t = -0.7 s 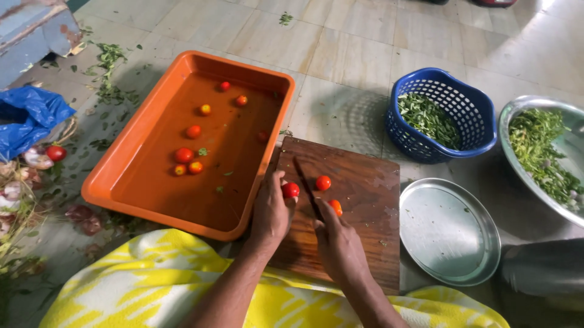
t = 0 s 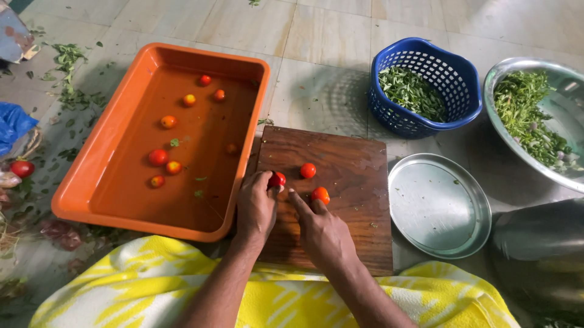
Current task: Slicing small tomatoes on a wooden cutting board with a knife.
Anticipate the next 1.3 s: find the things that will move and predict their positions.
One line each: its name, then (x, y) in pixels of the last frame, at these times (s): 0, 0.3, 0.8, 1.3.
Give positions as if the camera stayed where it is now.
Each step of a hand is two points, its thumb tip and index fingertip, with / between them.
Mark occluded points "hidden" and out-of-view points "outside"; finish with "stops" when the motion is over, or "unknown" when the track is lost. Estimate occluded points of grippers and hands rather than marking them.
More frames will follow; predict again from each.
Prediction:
right hand: (302, 219)/(293, 190) (301, 218)/(293, 192) (301, 219)/(292, 189) (305, 231)/(297, 199)

